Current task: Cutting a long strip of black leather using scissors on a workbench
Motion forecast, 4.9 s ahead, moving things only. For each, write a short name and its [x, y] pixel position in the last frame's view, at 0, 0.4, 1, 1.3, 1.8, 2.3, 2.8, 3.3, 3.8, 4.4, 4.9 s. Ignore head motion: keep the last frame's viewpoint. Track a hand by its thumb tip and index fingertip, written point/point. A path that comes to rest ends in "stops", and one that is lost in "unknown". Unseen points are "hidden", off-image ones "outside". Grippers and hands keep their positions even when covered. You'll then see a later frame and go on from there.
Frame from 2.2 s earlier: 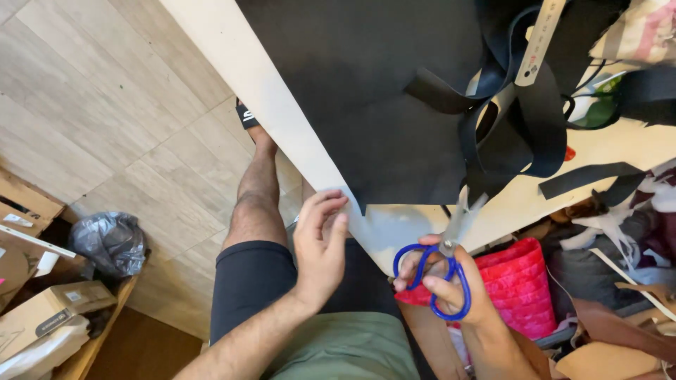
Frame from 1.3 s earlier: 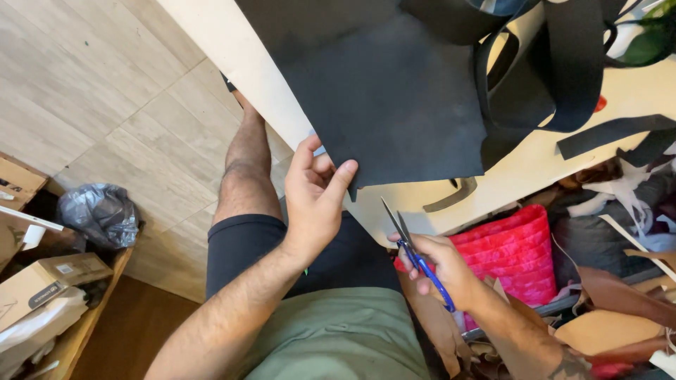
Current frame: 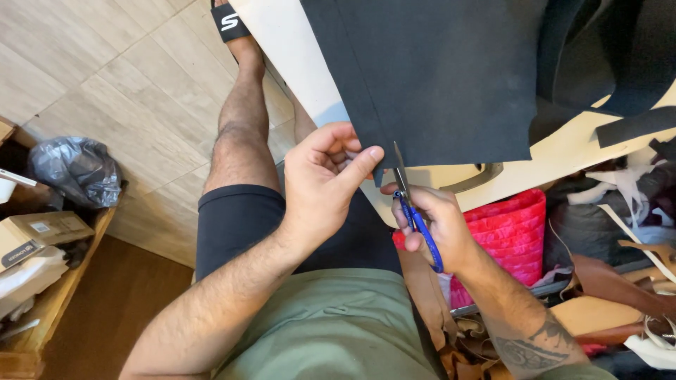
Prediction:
blue-handled scissors: [407, 201] [406, 201] [408, 203] [406, 201] [406, 200] [406, 200] [407, 200] [406, 201] [401, 184] stops
large black leather sheet: [435, 76] [434, 79] [434, 85] [432, 84] [428, 83] [425, 82] [425, 79] [428, 79] [421, 74] [418, 71] [417, 65]
left hand: [373, 152]/[365, 135] [373, 152]/[365, 136] [373, 151]/[366, 135] [373, 152]/[366, 136] [372, 151]/[366, 135] [373, 152]/[364, 137] [372, 152]/[364, 136] [366, 135]/[355, 116] stops
right hand: [407, 252]/[388, 209] [402, 245]/[387, 205] [405, 249]/[388, 210] [400, 247]/[387, 208] [393, 231]/[388, 205] [391, 225]/[387, 206] [389, 219]/[390, 208] [395, 228]/[385, 207] [387, 214]/[395, 217] [378, 203]/[395, 216] [378, 199]/[392, 213]

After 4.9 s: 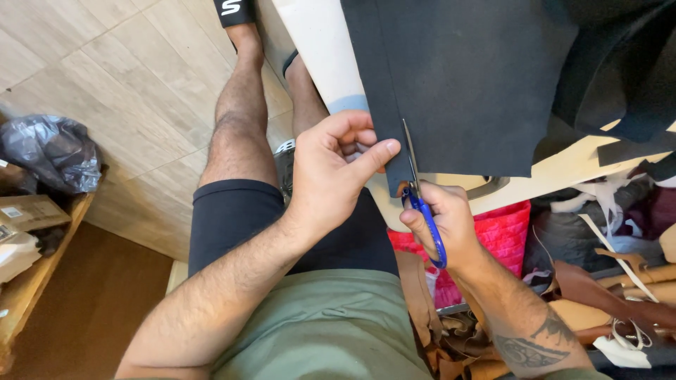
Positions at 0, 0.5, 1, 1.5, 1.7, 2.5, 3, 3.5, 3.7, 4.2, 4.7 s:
blue-handled scissors: [417, 190] [418, 192] [419, 180] [418, 175] [417, 175] [417, 177] [417, 180] [428, 177] [426, 169] stops
large black leather sheet: [457, 82] [459, 80] [459, 73] [457, 71] [457, 70] [457, 68] [459, 66] [460, 57] [460, 48] [456, 46] [460, 50]
left hand: [389, 145]/[379, 127] [389, 137]/[377, 118] [386, 129]/[373, 102] [385, 130]/[374, 103] [385, 129]/[375, 101] [387, 131]/[375, 104] [378, 105]/[365, 77] [384, 113]/[371, 78] [388, 117]/[375, 82] [393, 120]/[374, 88] [394, 123]/[376, 94]
right hand: [398, 207]/[407, 220] [397, 201]/[401, 206] [402, 205]/[406, 217] [401, 198]/[407, 213] [400, 197]/[408, 215] [395, 189]/[414, 215] [401, 203]/[410, 226] [417, 204]/[433, 231] [413, 201]/[420, 214] [417, 205]/[391, 171] [408, 198]/[399, 183]

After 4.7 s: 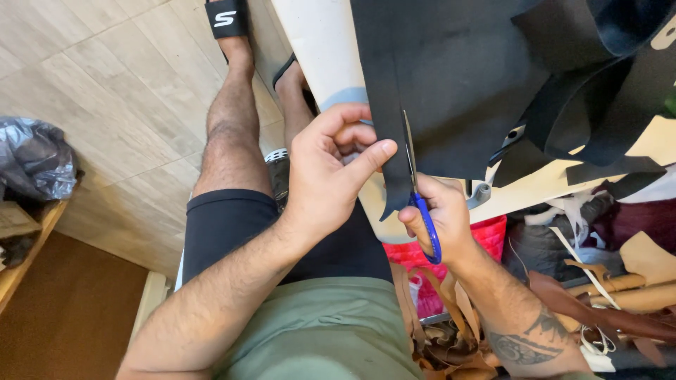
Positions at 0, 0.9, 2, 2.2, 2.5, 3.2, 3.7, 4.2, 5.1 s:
blue-handled scissors: [415, 186] [414, 185] [412, 167] [411, 168] [411, 168] [410, 171] [412, 160] stops
large black leather sheet: [452, 84] [451, 84] [449, 77] [448, 76] [449, 75] stops
left hand: [392, 146]/[375, 119] [384, 118]/[370, 95] [384, 120]/[367, 88] [384, 121]/[368, 89] [383, 121]/[366, 89] [382, 107]/[371, 103] [377, 84]/[367, 121] [378, 86]/[368, 123] [377, 88]/[363, 127]
right hand: [403, 215]/[392, 199] [401, 211]/[399, 208] [415, 206]/[381, 178] [411, 206]/[381, 179] [403, 199]/[384, 183] [396, 197]/[403, 208] [413, 198]/[400, 203] [405, 192]/[400, 202] [396, 187]/[402, 198]

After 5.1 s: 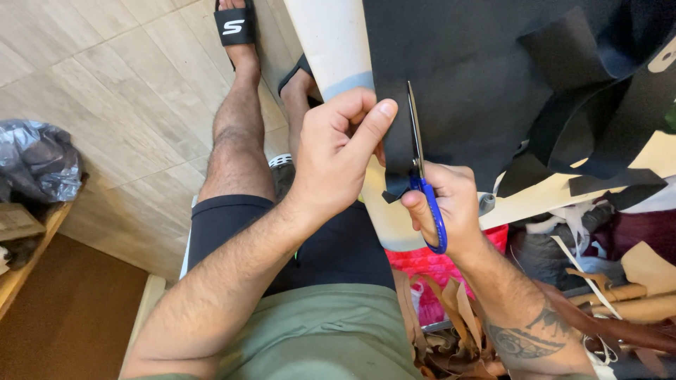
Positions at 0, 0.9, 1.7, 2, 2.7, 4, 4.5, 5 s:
blue-handled scissors: [420, 169] [421, 142] [418, 145] [418, 142] [419, 119] [418, 94] stops
large black leather sheet: [463, 89] [465, 78] [464, 76] [466, 73] [467, 63] [482, 2] outside outside
left hand: [391, 104]/[376, 141] [387, 80]/[377, 116] [386, 81]/[375, 118] [381, 44]/[371, 92] [383, 48]/[373, 97] outside/[385, 46] outside/[385, 48] outside/[381, 23]
right hand: [407, 198]/[411, 208] [420, 180]/[398, 174] [397, 174]/[408, 188] [408, 172]/[386, 160] [407, 150]/[394, 149] [400, 123]/[405, 156] [393, 113]/[414, 156] [400, 116]/[412, 158]

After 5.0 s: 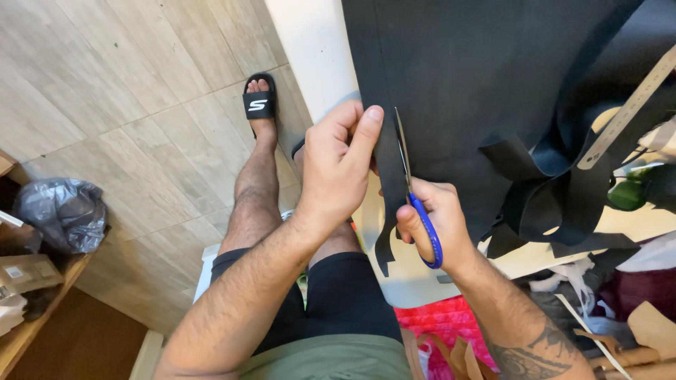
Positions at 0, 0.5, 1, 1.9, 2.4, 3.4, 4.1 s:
blue-handled scissors: [410, 187] [409, 172] [409, 170] [407, 172] [407, 172] [409, 169] [402, 148]
large black leather sheet: [454, 120] [456, 117] [457, 119] [456, 116] [455, 112] [467, 90] [458, 82]
left hand: [368, 107]/[379, 140] [369, 111]/[381, 144] [373, 113]/[382, 148] [373, 115]/[377, 154] [368, 115]/[376, 150] [361, 92]/[369, 131] [364, 86]/[363, 137]
right hand: [394, 205]/[407, 231] [397, 196]/[402, 219] [393, 193]/[408, 214] [385, 187]/[406, 220] [384, 181]/[407, 216] [399, 196]/[398, 217] [384, 170]/[389, 192]

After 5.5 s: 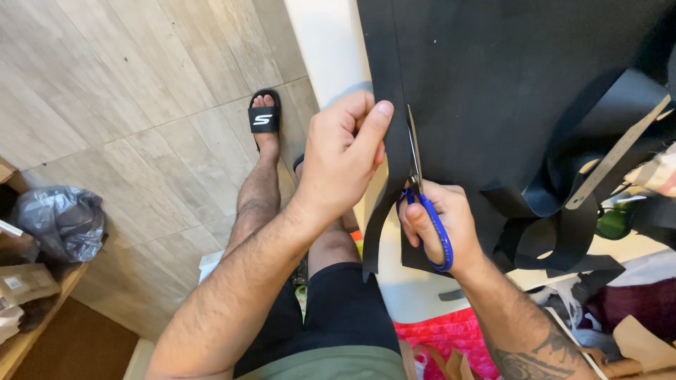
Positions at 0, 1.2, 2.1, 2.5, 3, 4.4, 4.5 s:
blue-handled scissors: [419, 187] [415, 170] [419, 165] [413, 154] [413, 156] [414, 132] [413, 129]
large black leather sheet: [477, 127] [476, 118] [486, 112] [482, 108] [481, 107] [494, 86] [494, 83]
left hand: [381, 100]/[383, 144] [378, 107]/[380, 144] [375, 81]/[381, 128] [374, 82]/[379, 132] [374, 85]/[376, 133] [370, 39]/[371, 95] [369, 38]/[371, 96]
right hand: [407, 202]/[412, 235] [393, 185]/[408, 219] [401, 183]/[409, 218] [396, 174]/[402, 212] [382, 172]/[412, 214] [396, 150]/[405, 187] [395, 147]/[404, 185]

